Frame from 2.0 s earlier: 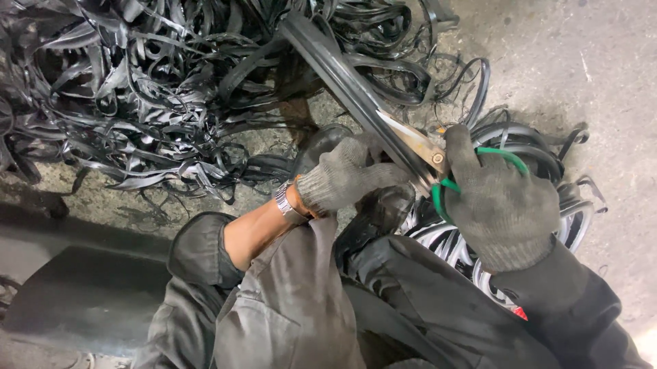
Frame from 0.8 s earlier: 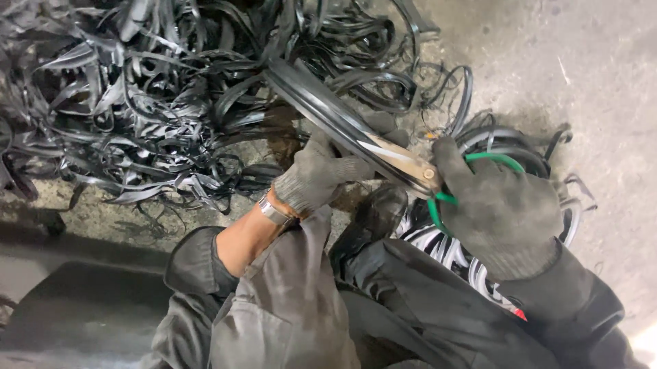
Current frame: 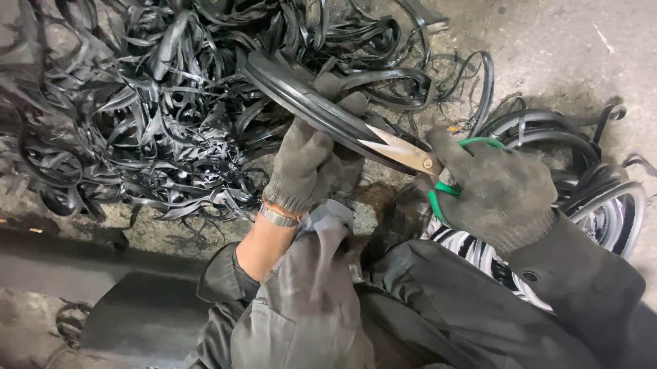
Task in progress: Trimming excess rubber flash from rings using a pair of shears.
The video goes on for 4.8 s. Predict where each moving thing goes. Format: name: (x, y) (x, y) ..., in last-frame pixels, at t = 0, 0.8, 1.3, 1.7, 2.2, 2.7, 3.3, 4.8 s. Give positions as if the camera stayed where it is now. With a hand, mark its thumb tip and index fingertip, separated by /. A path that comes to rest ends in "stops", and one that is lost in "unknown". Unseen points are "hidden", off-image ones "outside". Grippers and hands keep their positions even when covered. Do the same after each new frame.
green-handled shears: (428, 164) (428, 156) (399, 143) (429, 100) (420, 134) (371, 161) (500, 137) (387, 147)
black rubber ring: (328, 111) (339, 121) (346, 128) (376, 130) (356, 120) (338, 112) (354, 132) (312, 109)
left hand: (326, 136)/(331, 91) (346, 160)/(360, 147) (375, 206)/(388, 169) (369, 219)/(394, 188) (354, 191)/(365, 160) (370, 210)/(374, 163) (348, 199)/(363, 160) (296, 162)/(329, 121)
right hand: (422, 186)/(433, 131) (427, 173)/(435, 124) (400, 166)/(401, 115) (408, 140)/(429, 90) (398, 154)/(416, 99) (382, 176)/(381, 129) (464, 152)/(492, 107) (368, 199)/(390, 108)

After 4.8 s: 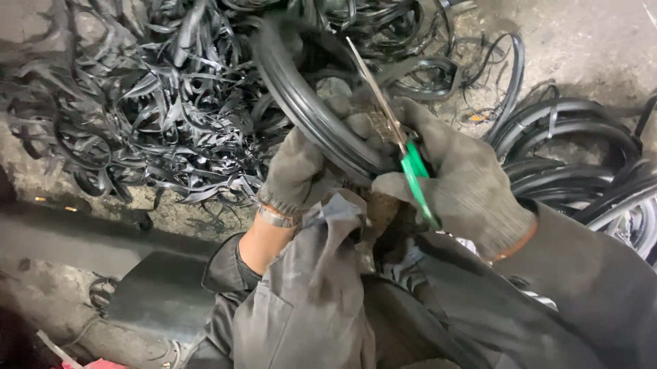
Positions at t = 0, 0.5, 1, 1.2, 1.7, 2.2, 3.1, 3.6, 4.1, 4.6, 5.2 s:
green-handled shears: (401, 138) (429, 148) (401, 150) (399, 148) (486, 105) (446, 117) outside hidden outside outside (554, 191)
black rubber ring: (323, 103) (319, 103) (317, 101) (315, 98) (308, 101) (305, 90) (351, 66) outside (432, 66) (499, 123) (488, 62)
left hand: (306, 153)/(341, 113) (274, 110)/(292, 70) (291, 111)/(307, 78) (289, 117)/(306, 79) (225, 117)/(247, 76) (195, 97)/(225, 69) unknown
right hand: (382, 191)/(405, 98) (415, 171)/(434, 105) (407, 175)/(408, 113) (411, 172)/(409, 115) (456, 129)/(488, 79) (429, 140)/(452, 103) outside unknown

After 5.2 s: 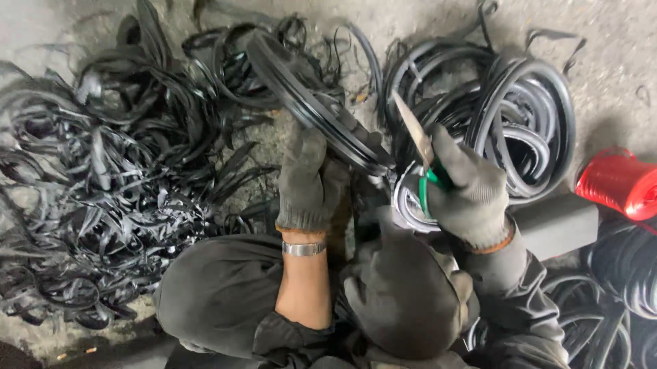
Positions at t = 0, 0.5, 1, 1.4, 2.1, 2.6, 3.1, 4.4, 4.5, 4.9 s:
green-handled shears: (426, 156) (418, 173) (407, 182) (408, 185) (408, 188) (405, 188) (402, 187) (413, 189) (408, 188) (419, 191)
black rubber ring: (316, 103) (330, 110) (321, 108) (323, 111) (322, 112) (322, 116) (319, 119) (344, 122) (337, 121) (326, 123)
left hand: (316, 134)/(325, 112) (328, 121)/(335, 103) (317, 128)/(328, 111) (326, 136)/(333, 117) (321, 137)/(330, 117) (328, 140)/(332, 119) (329, 145)/(333, 127) (363, 149)/(371, 131) (340, 136)/(351, 117) (327, 137)/(337, 120)
right hand: (419, 173)/(436, 127) (411, 188)/(424, 146) (400, 202)/(410, 160) (400, 206)/(409, 164) (401, 206)/(410, 167) (397, 204)/(406, 168) (398, 204)/(403, 164) (403, 209)/(406, 168) (400, 210)/(404, 167) (411, 206)/(419, 167)

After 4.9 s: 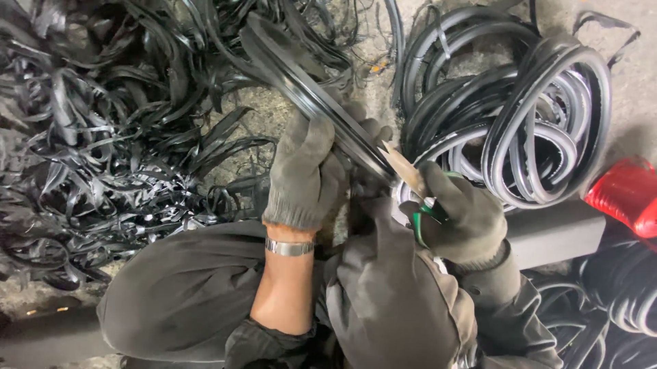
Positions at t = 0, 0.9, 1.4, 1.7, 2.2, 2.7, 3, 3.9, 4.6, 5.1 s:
green-handled shears: (421, 190) (413, 182) (410, 173) (410, 165) (409, 156) (413, 147) (423, 175) (426, 185) (418, 177) (420, 164)
black rubber ring: (320, 100) (326, 95) (332, 96) (334, 100) (335, 102) (348, 102) (355, 110) (330, 97) (330, 97) (340, 98)
left hand: (320, 123)/(335, 96) (334, 125)/(347, 102) (351, 136)/(363, 113) (364, 146)/(373, 129) (373, 155)/(383, 144) (391, 177)/(390, 165) (312, 113)/(325, 92) (328, 109)/(341, 80) (336, 112)/(349, 91) (360, 128)/(371, 106)
right hand: (408, 203)/(426, 164) (398, 199)/(416, 159) (394, 195)/(414, 153) (394, 195)/(413, 147) (398, 186)/(414, 142) (403, 178)/(408, 127) (411, 209)/(413, 153) (413, 203)/(428, 162) (404, 193)/(420, 155) (402, 192)/(423, 146)

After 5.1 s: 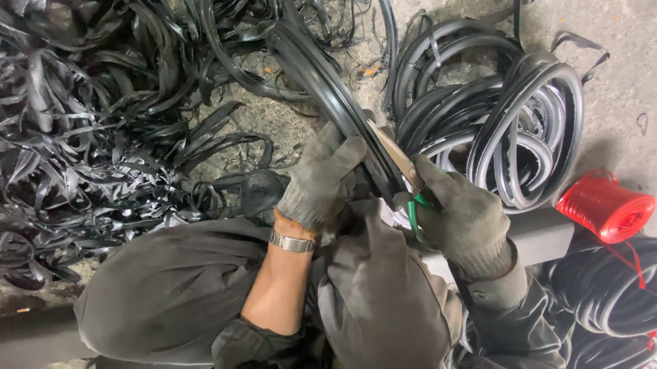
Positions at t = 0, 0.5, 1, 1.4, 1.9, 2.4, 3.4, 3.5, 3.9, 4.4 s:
green-handled shears: (414, 176) (396, 159) (389, 143) (408, 171) (436, 175) (423, 195) (423, 189) (422, 187) (422, 177) (421, 164)
black rubber ring: (339, 111) (332, 118) (347, 129) (357, 141) (341, 102) (338, 109) (346, 110) (346, 110) (347, 114) (347, 117)
left hand: (358, 140)/(368, 119) (352, 155)/(362, 144) (364, 152)/(361, 138) (288, 115)/(323, 91) (336, 113)/(344, 105) (341, 126)/(351, 103) (368, 142)/(378, 119) (370, 144)/(378, 119) (380, 153)/(390, 136) (389, 167)/(383, 166)
right hand: (396, 203)/(416, 159) (394, 190)/(405, 143) (390, 169)/(383, 132) (406, 216)/(395, 153) (427, 186)/(439, 162) (410, 210)/(425, 177) (405, 204)/(427, 170) (405, 202)/(427, 169) (404, 201)/(426, 160) (411, 191)/(428, 145)

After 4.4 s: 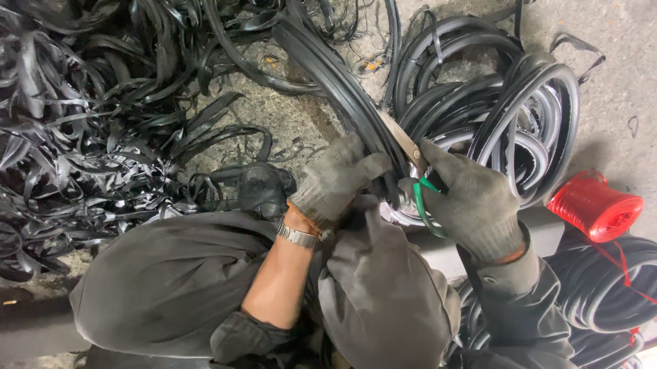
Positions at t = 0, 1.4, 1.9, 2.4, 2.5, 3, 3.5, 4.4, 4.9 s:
green-handled shears: (417, 158) (426, 156) (439, 171) (421, 184) (419, 183) (414, 177) (414, 171) (415, 157) (419, 147)
black rubber ring: (344, 107) (376, 131) (337, 88) (328, 86) (327, 83) (327, 87) (333, 89) (343, 92) (348, 98)
left hand: (385, 160)/(378, 159) (347, 133)/(364, 103) (355, 127)/(365, 98) (342, 119)/(351, 90) (344, 118)/(352, 88) (354, 124)/(363, 104) (363, 131)/(369, 112) (382, 162)/(371, 160) (398, 177)/(369, 175)
right hand: (405, 185)/(424, 139) (417, 195)/(418, 144) (411, 196)/(437, 145) (404, 196)/(423, 159) (403, 197)/(422, 160) (400, 192)/(420, 155) (394, 185)/(416, 150) (397, 180)/(422, 137) (412, 174)/(425, 128)

